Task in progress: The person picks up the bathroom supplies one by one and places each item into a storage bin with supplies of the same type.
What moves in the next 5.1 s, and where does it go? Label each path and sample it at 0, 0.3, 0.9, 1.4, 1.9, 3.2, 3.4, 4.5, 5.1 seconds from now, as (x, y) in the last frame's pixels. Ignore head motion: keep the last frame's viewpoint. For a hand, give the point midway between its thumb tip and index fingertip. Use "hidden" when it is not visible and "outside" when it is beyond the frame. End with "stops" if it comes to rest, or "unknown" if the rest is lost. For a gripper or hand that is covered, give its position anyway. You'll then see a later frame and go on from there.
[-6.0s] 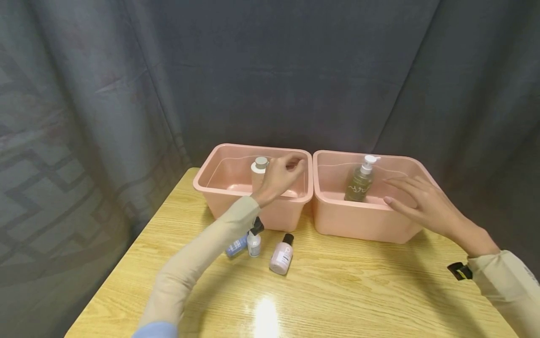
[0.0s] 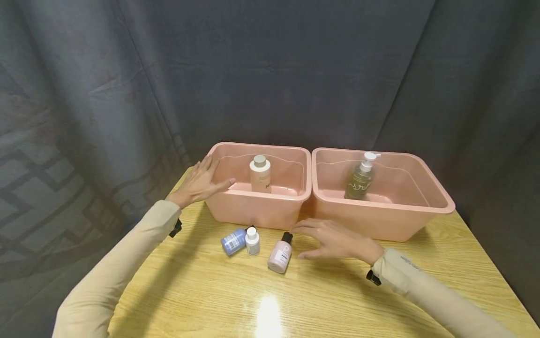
right hand: (298, 246) (294, 250) (289, 252) stops

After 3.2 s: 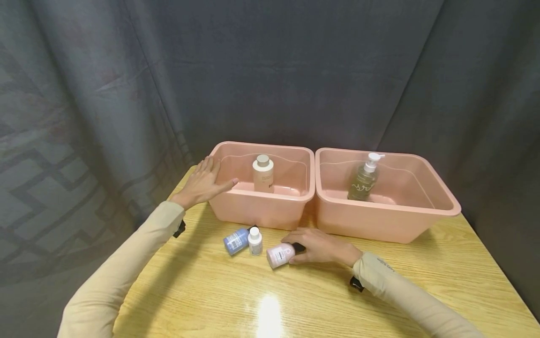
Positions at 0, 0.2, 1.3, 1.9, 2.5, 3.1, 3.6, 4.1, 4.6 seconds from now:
small pink bottle with black cap: (284, 253) (283, 253) (283, 253) (284, 248) (285, 242) (285, 234) (286, 226) (286, 221) (287, 215)
right hand: (288, 255) (288, 255) (288, 256) (289, 252) (291, 246) (291, 238) (292, 230) (292, 225) (293, 219)

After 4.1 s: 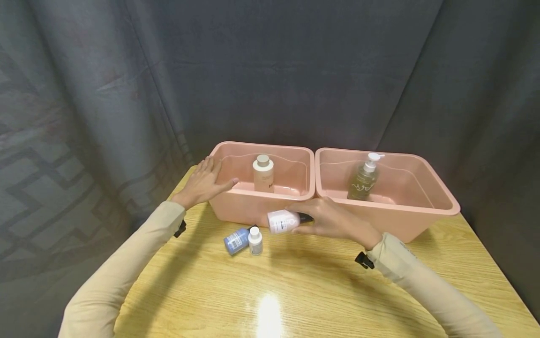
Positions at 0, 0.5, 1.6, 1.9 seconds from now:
small pink bottle with black cap: (287, 221) (288, 215) (286, 199) hidden
right hand: (293, 225) (293, 218) (294, 203) unknown

